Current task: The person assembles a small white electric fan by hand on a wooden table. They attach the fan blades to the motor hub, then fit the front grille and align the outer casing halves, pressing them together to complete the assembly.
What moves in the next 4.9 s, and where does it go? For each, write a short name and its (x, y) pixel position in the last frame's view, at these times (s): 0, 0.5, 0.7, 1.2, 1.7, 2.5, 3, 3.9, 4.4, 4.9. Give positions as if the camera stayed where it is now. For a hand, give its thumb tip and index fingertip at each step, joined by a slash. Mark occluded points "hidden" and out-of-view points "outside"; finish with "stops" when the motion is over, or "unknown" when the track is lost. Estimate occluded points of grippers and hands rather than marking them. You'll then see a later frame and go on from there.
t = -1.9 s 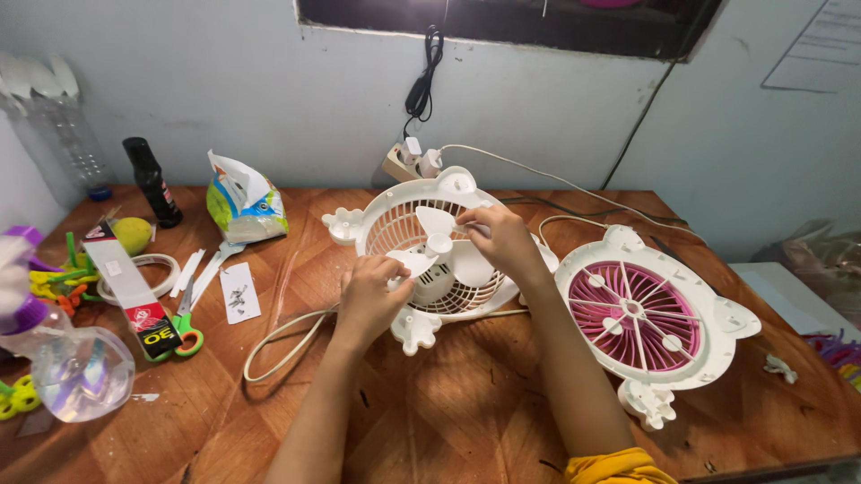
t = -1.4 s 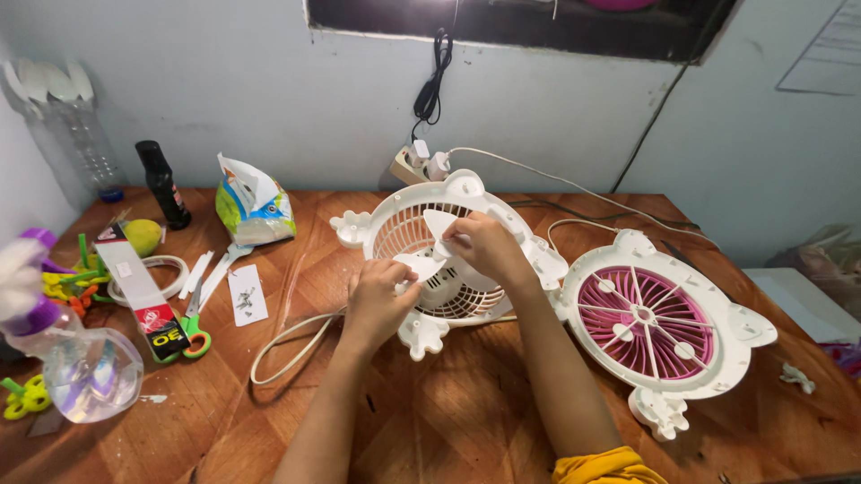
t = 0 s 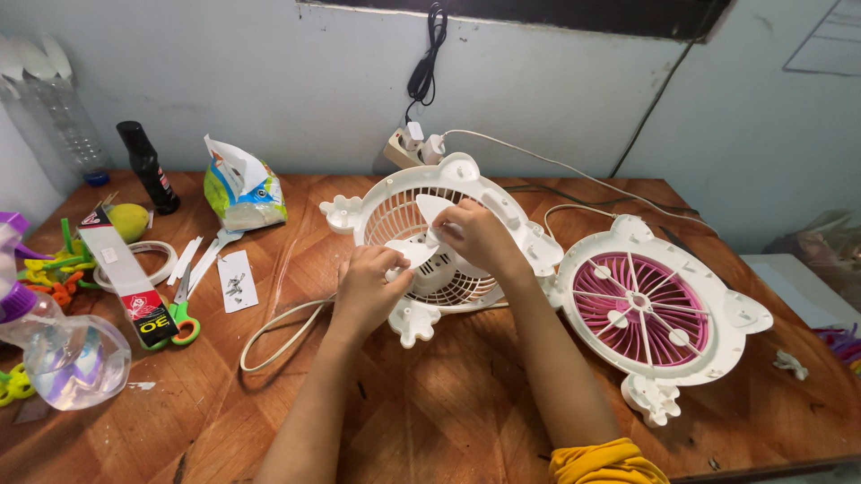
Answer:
small cotton swab: (448, 227) (447, 224) (453, 226) (467, 230) hidden hidden hidden hidden hidden (442, 242)
left hand: (409, 275)/(404, 268) (410, 275)/(404, 268) (408, 276)/(404, 269) (410, 275)/(404, 267) (409, 272)/(401, 264) (397, 258)/(385, 225) (397, 274)/(374, 229) (391, 271)/(372, 236) stops
right hand: (440, 233)/(439, 225) (447, 228)/(445, 220) (439, 236)/(435, 229) (467, 235)/(468, 227) (465, 257)/(462, 253) (448, 268)/(444, 264) (418, 254)/(420, 252) (422, 267)/(422, 267) (424, 271)/(423, 263) (449, 245)/(444, 244)

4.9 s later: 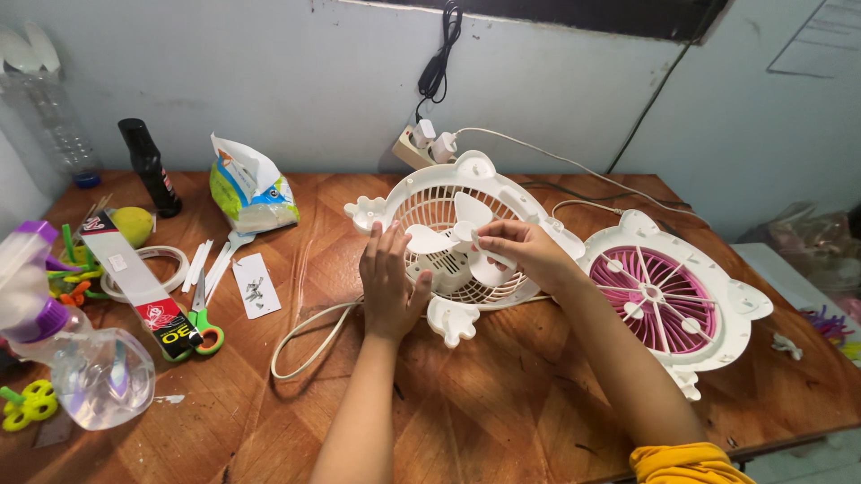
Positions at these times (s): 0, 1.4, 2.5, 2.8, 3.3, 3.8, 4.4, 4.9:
small cotton swab: (475, 238) hidden hidden (490, 226) (502, 216) (500, 218) hidden hidden
right hand: (483, 241)/(475, 240) (440, 254)/(434, 250) (469, 269)/(460, 262) (499, 235)/(489, 222) (514, 224)/(505, 213) (508, 229)/(502, 218) (452, 264)/(451, 259) (447, 265)/(442, 262)

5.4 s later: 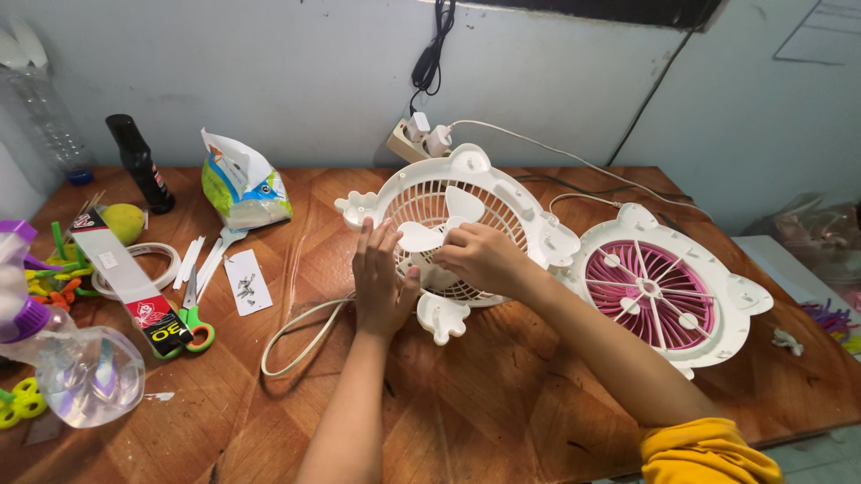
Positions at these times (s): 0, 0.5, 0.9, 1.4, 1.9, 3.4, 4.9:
white fan rear casing with motor: (453, 234) (454, 234) (454, 234) (456, 233) (457, 233) (460, 233) (473, 233)
white three-blade fan propeller: (452, 227) (456, 227) (457, 227) (458, 228) (457, 228) (466, 227) (474, 227)
left hand: (414, 265)/(398, 231) (416, 266)/(398, 232) (416, 266)/(398, 232) (417, 265)/(399, 232) (419, 266)/(400, 234) (418, 262)/(406, 240) (444, 257)/(434, 246)
right hand: (441, 267)/(440, 261) (450, 276)/(449, 277) (434, 275)/(437, 271) (438, 281)/(445, 276) (450, 280)/(455, 281) (500, 226)/(497, 218) (497, 233)/(492, 223)

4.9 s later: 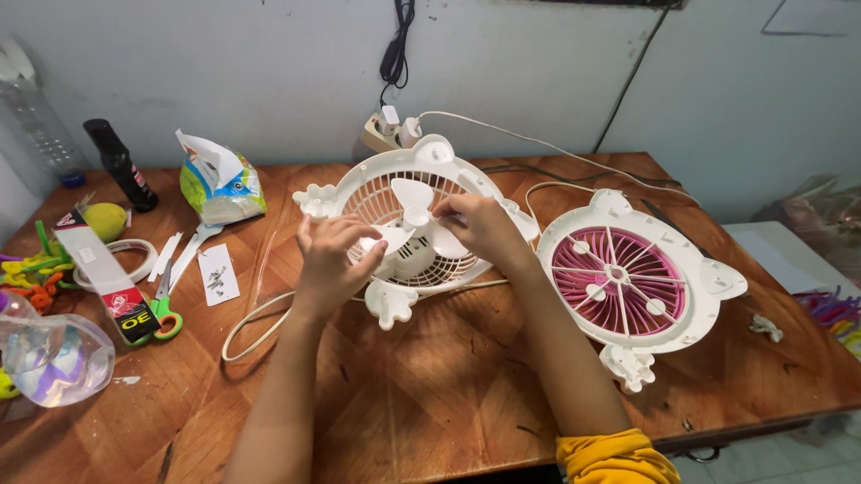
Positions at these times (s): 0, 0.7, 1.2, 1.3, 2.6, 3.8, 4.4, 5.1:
small cotton swab: (439, 218) (424, 228) (413, 235) (412, 236) (401, 248) (448, 202) (449, 208) (449, 216)
left hand: (384, 248)/(376, 238) (388, 256)/(379, 249) (387, 249)/(379, 251) (387, 250)/(378, 251) (362, 230)/(379, 230) (384, 249)/(380, 252) stops
right hand: (442, 222)/(437, 213) (434, 240)/(430, 233) (413, 238)/(417, 229) (413, 240)/(416, 233) (387, 259)/(403, 231) (453, 207)/(449, 196) (448, 248)/(443, 243) (452, 221)/(448, 215)

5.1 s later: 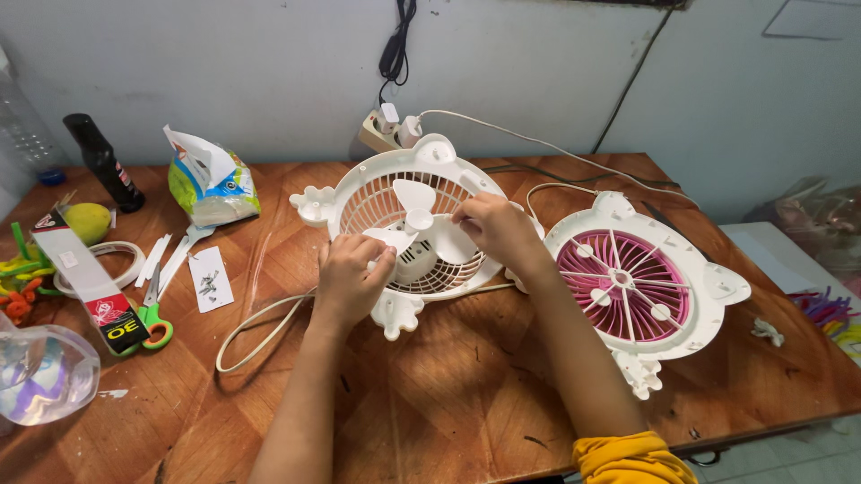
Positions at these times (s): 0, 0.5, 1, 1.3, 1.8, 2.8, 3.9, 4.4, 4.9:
small cotton swab: (459, 221) (459, 226) (460, 231) (461, 234) (439, 235) hidden hidden (468, 219) (475, 227)
left hand: (391, 254)/(386, 255) (391, 254)/(385, 252) (393, 253)/(388, 233) (394, 255)/(391, 244) (407, 270)/(394, 249) (403, 269)/(398, 259) stops
right hand: (462, 226)/(457, 220) (456, 259)/(447, 252) (440, 248)/(433, 239) (455, 239)/(449, 229) (436, 249)/(433, 233) (462, 218)/(456, 209) (453, 236)/(451, 231) (469, 225)/(465, 217) (468, 235)/(464, 224)

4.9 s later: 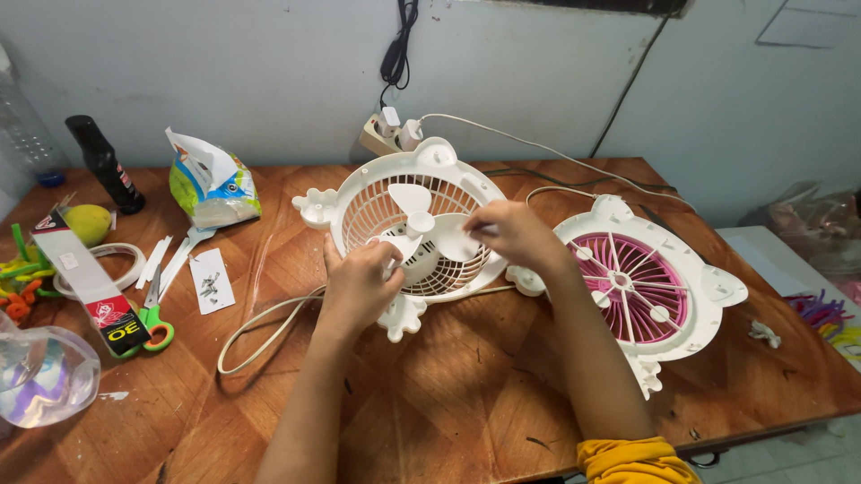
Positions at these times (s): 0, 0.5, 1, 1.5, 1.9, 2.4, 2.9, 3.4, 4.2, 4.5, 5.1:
small cotton swab: (475, 229) (511, 193) (509, 201) hidden hidden hidden hidden hidden hidden hidden (542, 252)
left hand: (399, 268)/(395, 263) (399, 262)/(393, 261) (366, 238)/(359, 227) (358, 233)/(352, 230) (432, 262)/(420, 251) (474, 306)/(440, 273) (473, 304)/(443, 259) (472, 305)/(443, 263) (475, 306)/(441, 264) stops
right hand: (468, 236)/(464, 226) (515, 190)/(507, 186) (512, 198)/(504, 196) (519, 219)/(510, 216) (501, 221)/(494, 212) (491, 228)/(494, 226) (503, 242)/(508, 241) (497, 249)/(491, 243) (505, 257)/(496, 258) (502, 265)/(499, 263) (544, 258)/(539, 248)

